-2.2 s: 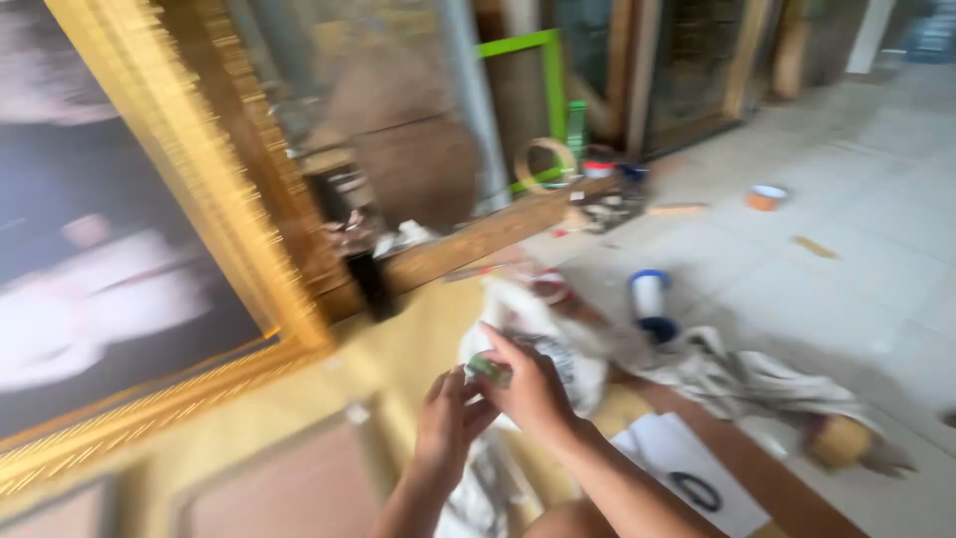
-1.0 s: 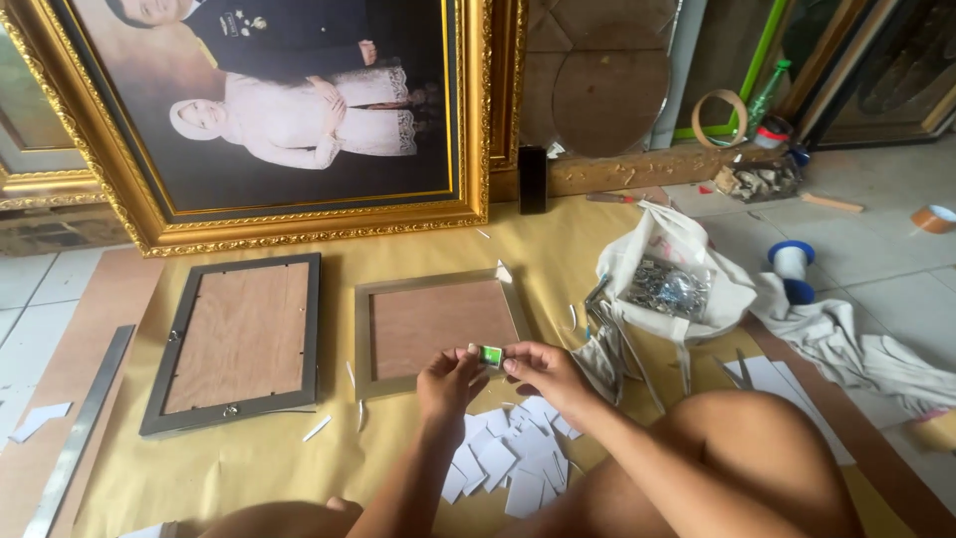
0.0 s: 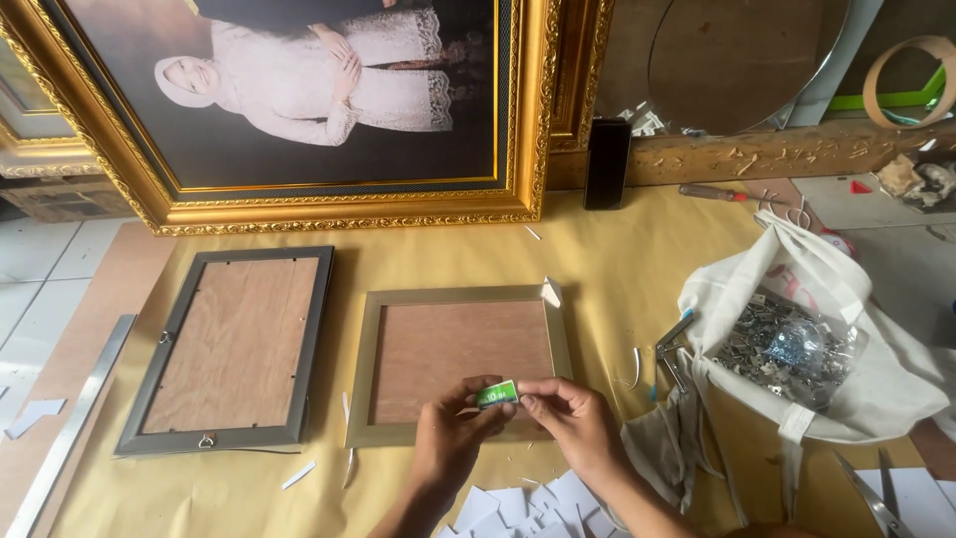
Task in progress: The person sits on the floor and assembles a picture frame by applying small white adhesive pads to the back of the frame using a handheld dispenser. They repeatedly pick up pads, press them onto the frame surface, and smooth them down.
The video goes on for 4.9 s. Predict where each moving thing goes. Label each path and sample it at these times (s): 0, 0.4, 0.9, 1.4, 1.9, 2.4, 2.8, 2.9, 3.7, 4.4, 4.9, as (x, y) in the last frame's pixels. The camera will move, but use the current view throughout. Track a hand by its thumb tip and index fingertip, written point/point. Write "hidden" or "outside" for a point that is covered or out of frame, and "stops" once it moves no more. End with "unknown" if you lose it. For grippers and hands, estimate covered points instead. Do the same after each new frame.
small green staple box: (497, 393) (501, 406) (512, 418) (507, 414) (519, 411) (512, 417) (511, 420) (509, 423) (505, 431) (502, 423) (502, 422)
left hand: (515, 408)/(504, 385) (518, 426)/(512, 396) (530, 442)/(526, 421) (511, 440)/(509, 402) (513, 438)/(514, 399) (512, 434)/(517, 400) (513, 439)/(516, 405) (508, 441)/(516, 409) (514, 463)/(519, 421) (516, 440)/(511, 415) (510, 442)/(511, 412)
right hand: (525, 403)/(520, 388) (525, 425)/(523, 399) (559, 433)/(554, 416) (534, 420)/(532, 404) (544, 410)/(547, 390) (533, 412)/(544, 390) (535, 414)/(542, 392) (528, 420)/(520, 402) (525, 424)/(517, 427) (526, 412)/(517, 421) (529, 417)/(519, 418)

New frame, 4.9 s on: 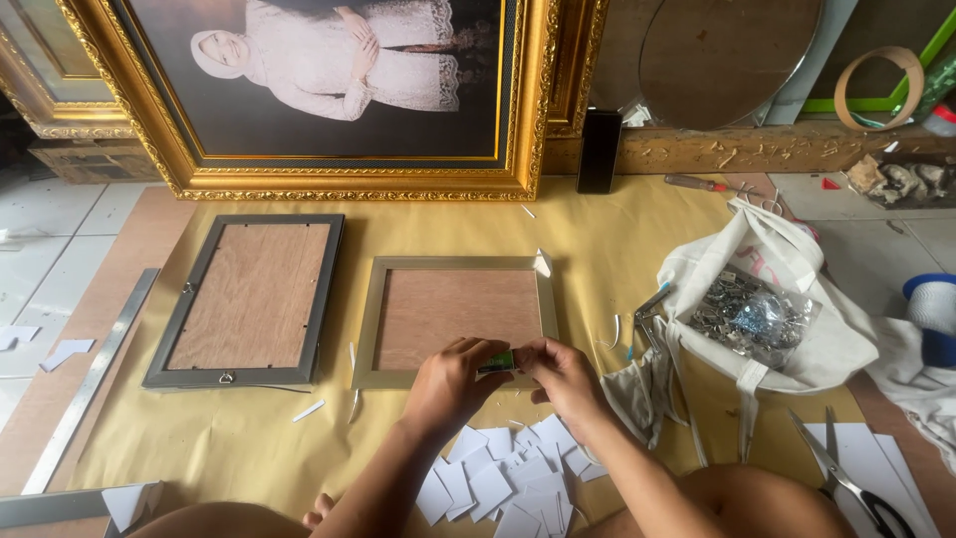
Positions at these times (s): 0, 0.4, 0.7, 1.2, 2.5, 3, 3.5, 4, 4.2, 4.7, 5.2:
strip of staples: hidden hidden hidden hidden hidden hidden hidden hidden hidden (539, 339) (546, 363)
right hand: (521, 357)/(512, 359) (520, 349)/(512, 356) (519, 349)/(511, 355) (518, 348)/(513, 352) (518, 339)/(513, 347) (521, 342)/(516, 349) (523, 339)/(519, 343) (522, 354)/(519, 346) (521, 359)/(520, 358) (539, 347)/(540, 356) (548, 375)/(552, 365)

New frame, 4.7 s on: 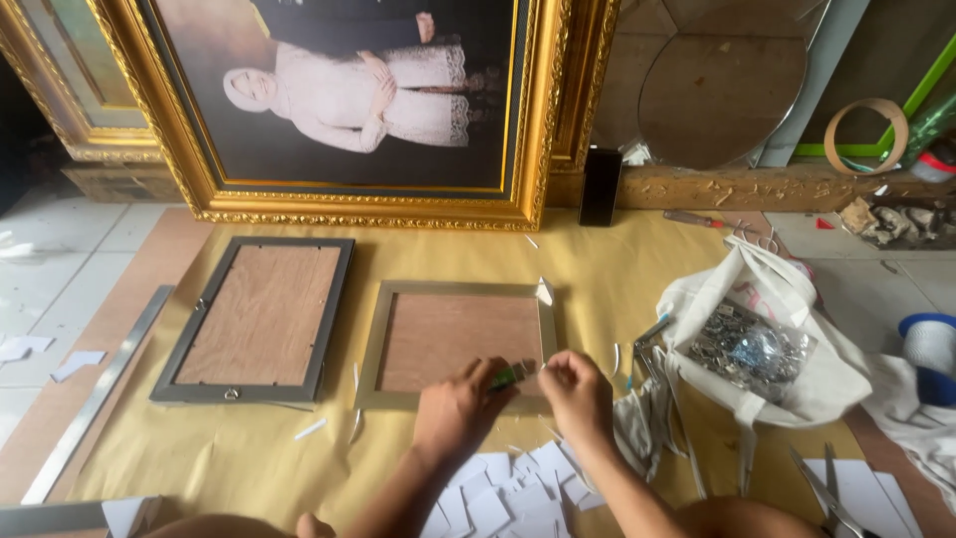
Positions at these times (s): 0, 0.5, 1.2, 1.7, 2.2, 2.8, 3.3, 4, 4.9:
small green staple box: (505, 377) (508, 374) (535, 414) (710, 337) (713, 346) stops
metal stapler with blue tips: (647, 342) (647, 342) (647, 342) (647, 342) (644, 339) (520, 325) (497, 352) stops
strip of staples: (544, 366) (550, 390) (661, 347) hidden hidden (646, 324) (546, 370) (536, 366) (538, 365)
left hand: (515, 389)/(504, 368) (511, 387)/(508, 368) (558, 433)/(559, 414) (741, 342)/(702, 321) (669, 380)/(628, 348) (569, 355)/(549, 361) (526, 365)/(518, 369) (530, 372)/(537, 371) (531, 360)/(541, 368)
right hand: (544, 374)/(545, 383) (552, 403)/(557, 393) (665, 363)/(666, 342) (808, 342)/(822, 346) (810, 336)/(810, 337) (626, 336)/(631, 330) (545, 384)/(548, 367) (546, 376)/(538, 363) (543, 369)/(542, 339)

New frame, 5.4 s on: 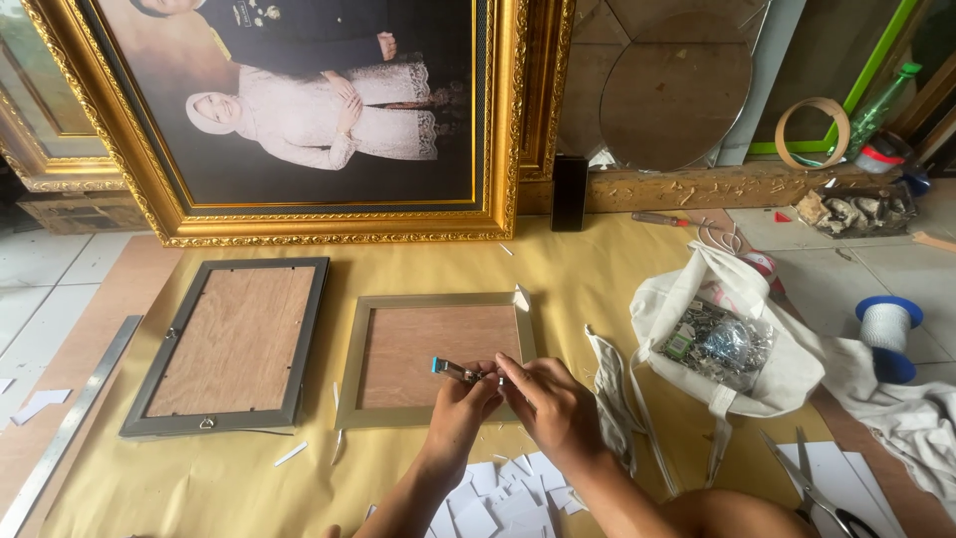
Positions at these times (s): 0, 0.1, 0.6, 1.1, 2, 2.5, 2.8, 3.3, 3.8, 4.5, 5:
metal stapler with blue tips: (462, 372) (461, 372) (461, 370) (460, 371) (458, 369) (457, 367) (470, 371) (473, 369) (475, 373) (557, 376) (564, 372)
left hand: (495, 376)/(503, 385) (495, 376)/(502, 385) (495, 372)/(504, 383) (492, 374)/(510, 378) (490, 372)/(506, 375) (491, 369)/(502, 372) (486, 365)/(488, 364) (461, 363)/(486, 357) (487, 379)/(483, 369) (356, 369)/(325, 375) (349, 350)/(339, 371)
right hand: (507, 383)/(499, 354) (506, 383)/(498, 354) (505, 384)/(498, 357) (509, 380)/(502, 356) (509, 379)/(499, 356) (498, 394)/(490, 372) (527, 387)/(512, 373) (519, 373)/(515, 361) (497, 388)/(488, 368) (540, 364)/(537, 368) (540, 368)/(546, 342)

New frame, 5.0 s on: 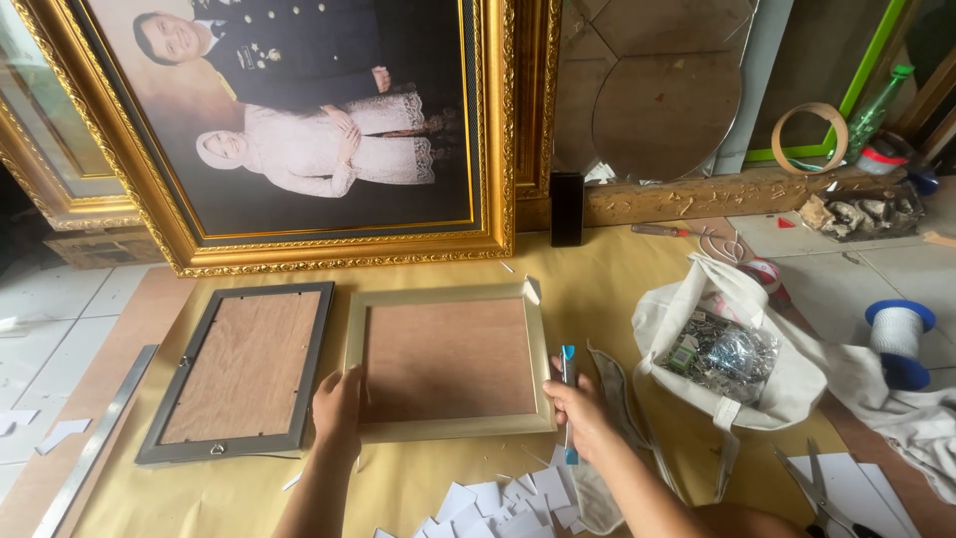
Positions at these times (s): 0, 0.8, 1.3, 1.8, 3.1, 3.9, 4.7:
metal stapler with blue tips: (569, 389) (562, 400) (564, 402) (570, 379) (591, 397) (537, 472) (523, 476)
small pale gold picture frame: (447, 360) (431, 366) (411, 382) (404, 384) (388, 436) (374, 474) (379, 473)
left hand: (354, 373)/(345, 395) (408, 367)/(349, 340) (543, 363)/(521, 348) (546, 380)/(513, 362) (520, 461)/(523, 452) (504, 501)/(507, 482) (508, 498)/(514, 477)
right hand: (544, 385)/(551, 359) (542, 397)/(552, 401) (538, 407)/(547, 411) (549, 376)/(544, 362) (571, 417)/(590, 393) (542, 480)/(515, 445) (521, 512)/(502, 458)

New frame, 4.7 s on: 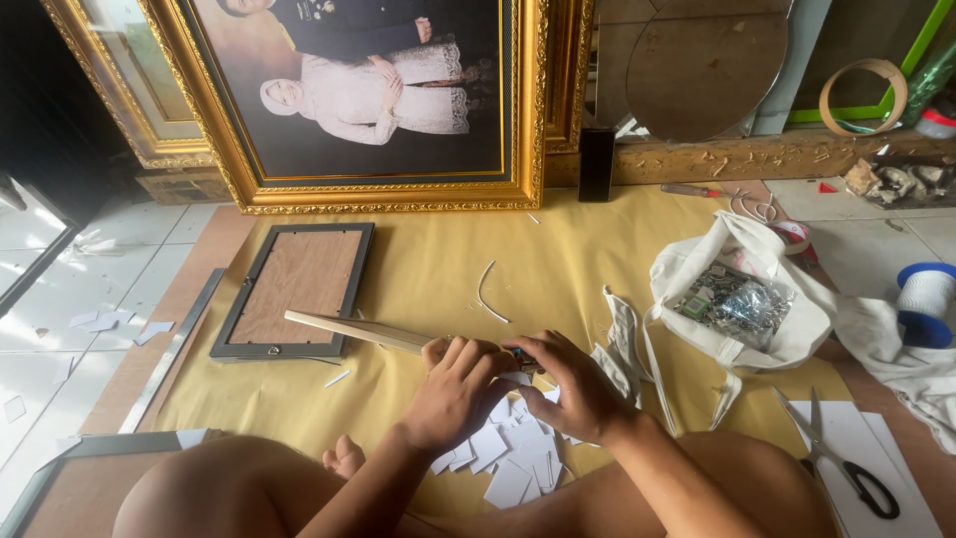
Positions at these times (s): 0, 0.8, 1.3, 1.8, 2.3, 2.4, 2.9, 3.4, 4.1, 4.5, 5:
metal stapler with blue tips: (523, 359) (522, 365) (567, 323) (570, 316) (527, 353) (522, 360) (505, 386) (603, 232) (589, 247) (590, 252) (597, 249)
small pale gold picture frame: (403, 342) (406, 336) (439, 310) (453, 290) (442, 274) (437, 276) (448, 285) (443, 282) (447, 269) (449, 267) (455, 269)
small white paper piece: hidden hidden hidden hidden hidden hidden (497, 404) (568, 211) (538, 221) stops
left hand: (510, 379)/(516, 363) (510, 371)/(524, 342) (396, 240)/(392, 206) (353, 260)/(371, 284) (455, 224)/(408, 218) (464, 232)/(421, 233) (470, 244)/(429, 240) (509, 260)/(504, 226) (525, 257)/(524, 209) (534, 238)/(512, 221) (534, 231)/(527, 215)
right hand: (519, 386)/(506, 344) (524, 381)/(510, 354) (531, 323)/(537, 303) (545, 308)/(553, 322) (512, 359)/(520, 353) (508, 372)/(510, 367) (499, 410)/(511, 399) (580, 224)/(575, 185) (553, 232)/(557, 225) (551, 233)/(560, 228) (545, 239)/(562, 237)

